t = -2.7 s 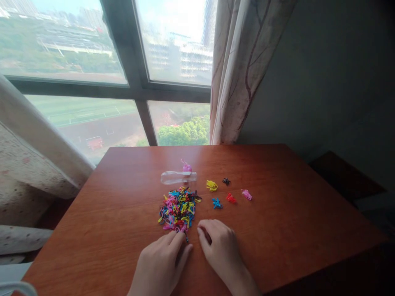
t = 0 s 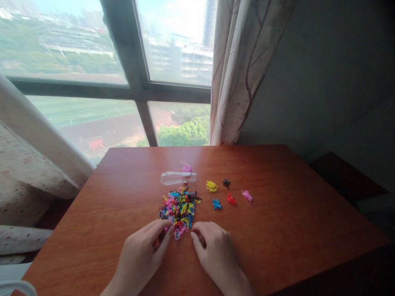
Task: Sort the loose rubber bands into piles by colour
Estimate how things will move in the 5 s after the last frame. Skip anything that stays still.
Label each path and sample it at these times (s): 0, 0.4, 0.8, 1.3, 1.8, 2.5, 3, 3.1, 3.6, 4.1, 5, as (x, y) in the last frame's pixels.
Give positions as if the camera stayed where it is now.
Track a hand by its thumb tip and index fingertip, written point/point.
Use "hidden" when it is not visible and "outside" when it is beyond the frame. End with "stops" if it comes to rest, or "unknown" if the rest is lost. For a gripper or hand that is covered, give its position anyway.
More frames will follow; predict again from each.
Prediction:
pink rubber band: (177, 235) (177, 235) (175, 235) (176, 239) (241, 203) (250, 199) (248, 198) (248, 198) hidden hidden hidden
blue rubber band: hidden hidden hidden hidden (174, 235) (174, 235) (174, 235) (174, 235) (174, 235) (175, 230) (182, 213)
left hand: (170, 230)/(173, 229) (168, 238)/(173, 235) (168, 238)/(171, 235) (168, 239)/(172, 234) (168, 238)/(172, 234) (169, 238)/(172, 235) (168, 238)/(172, 234) (168, 240)/(173, 234) (176, 243)/(176, 238) (171, 237)/(175, 231) (178, 218)/(182, 216)
right hand: (197, 235)/(194, 239) (182, 240)/(180, 244) (181, 241)/(180, 241) (184, 240)/(179, 245) (242, 206)/(241, 208) (255, 203)/(254, 203) (240, 207)/(239, 210) (229, 212)/(227, 216) (198, 231)/(194, 237) (197, 234)/(192, 239) (197, 234)/(192, 238)

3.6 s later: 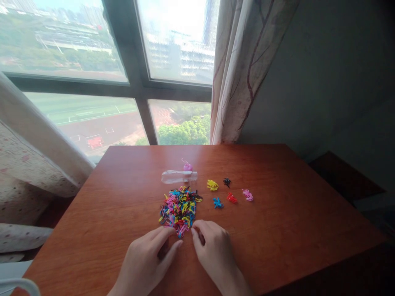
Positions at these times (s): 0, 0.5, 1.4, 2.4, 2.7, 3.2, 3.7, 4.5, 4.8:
blue rubber band: (176, 233) (176, 228) (184, 211) (219, 202) (218, 204) hidden hidden hidden hidden
left hand: (177, 241)/(177, 236) (172, 235)/(176, 230) (179, 216)/(183, 214) (214, 205)/(213, 206) (197, 206)/(197, 196) (164, 232)/(165, 205) (174, 226)/(173, 201) (170, 229)/(174, 206) (165, 229)/(168, 226)
right hand: (199, 229)/(195, 235) (198, 232)/(193, 237) (197, 232)/(193, 236) (199, 234)/(194, 236) (195, 231)/(193, 220) (190, 231)/(202, 201) (188, 222)/(191, 198) (196, 225)/(195, 198) (199, 225)/(192, 218)

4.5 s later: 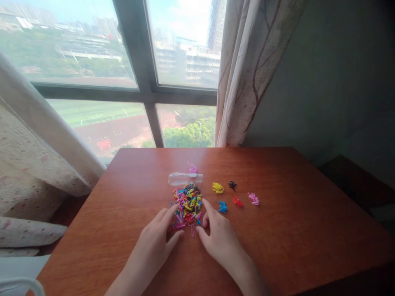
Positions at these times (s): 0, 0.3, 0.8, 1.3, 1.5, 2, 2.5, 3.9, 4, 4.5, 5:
pink rubber band: (192, 232) (192, 232) (192, 232) (192, 232) (194, 231) (196, 235) (192, 237) (257, 203) (257, 202) (255, 201) hidden
left hand: (176, 230)/(180, 207) (172, 230)/(174, 227) (179, 229)/(182, 230) (177, 231)/(181, 229) (177, 230)/(182, 228) (177, 230)/(183, 227) (187, 240)/(192, 241) (179, 234)/(184, 236) stops
right hand: (202, 228)/(201, 200) (205, 227)/(198, 220) (202, 232)/(200, 233) (202, 237)/(198, 241) (202, 237)/(199, 243) (204, 238)/(201, 242) (201, 241)/(195, 245) (261, 205)/(259, 208) (260, 205)/(258, 208) (254, 207)/(253, 210) (209, 227)/(207, 233)

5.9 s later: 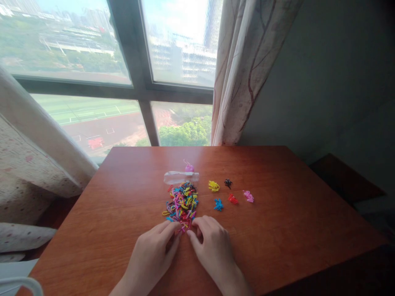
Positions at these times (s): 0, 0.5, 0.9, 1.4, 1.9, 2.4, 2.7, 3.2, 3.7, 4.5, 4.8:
red rubber band: hidden hidden hidden hidden (192, 227) (194, 228) (199, 233) (228, 205) (232, 201) stops
right hand: (193, 232)/(193, 233) (198, 230)/(195, 235) (201, 230)/(197, 235) (196, 230)/(194, 234) (196, 228)/(193, 232) (200, 228)/(196, 233) (208, 232)/(206, 239) (228, 206)/(226, 209) (234, 203)/(233, 205) (198, 230)/(195, 232) (198, 230)/(195, 234)

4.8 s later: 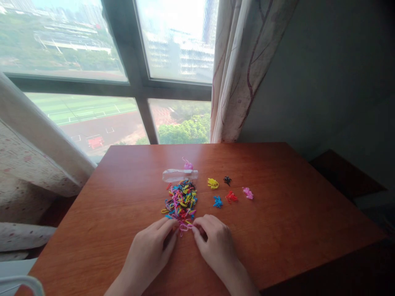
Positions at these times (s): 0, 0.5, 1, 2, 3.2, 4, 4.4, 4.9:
pink rubber band: (189, 225) (250, 195) (249, 194) (249, 194) hidden hidden hidden hidden
blue rubber band: (169, 217) (169, 217) (169, 217) (170, 216) (220, 200) (218, 202) hidden hidden
left hand: (175, 230)/(179, 230) (174, 231)/(179, 230) (174, 230)/(179, 231) (174, 228)/(176, 229) (219, 199)/(219, 202) (194, 207)/(198, 211) (173, 229)/(179, 229) (178, 231)/(180, 231)
right hand: (197, 227)/(194, 231) (251, 196)/(252, 198) (251, 193)/(252, 195) (198, 230)/(192, 233) (200, 234)/(195, 236) (198, 232)/(193, 235) (196, 229)/(193, 230) (196, 228)/(192, 232)

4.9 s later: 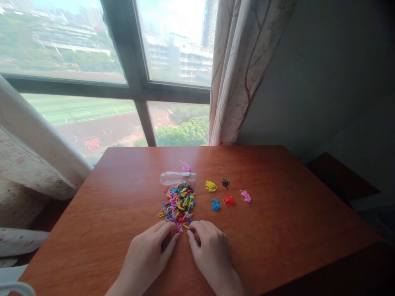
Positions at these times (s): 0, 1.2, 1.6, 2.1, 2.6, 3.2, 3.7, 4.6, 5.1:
light pink rubber band: (180, 228) (190, 243) (190, 242) (196, 234) (248, 198) (247, 197) hidden hidden hidden
yellow rubber band: (186, 226) (186, 226) (186, 226) (186, 226) (186, 226) (186, 226) (186, 226) (186, 226) (194, 216)
left hand: (175, 235)/(177, 235) (175, 236)/(182, 235) (176, 237)/(181, 237) (176, 237)/(181, 237) (176, 237)/(182, 237) (175, 233)/(182, 234) (182, 230)/(186, 233) (178, 228)/(180, 233) (187, 216)/(189, 217)
right hand: (193, 232)/(190, 236) (193, 235)/(190, 236) (199, 242)/(193, 242) (203, 232)/(202, 238) (251, 197)/(252, 200) (217, 214)/(215, 219) (210, 220)/(207, 225) (210, 220)/(207, 226) (209, 222)/(207, 228)

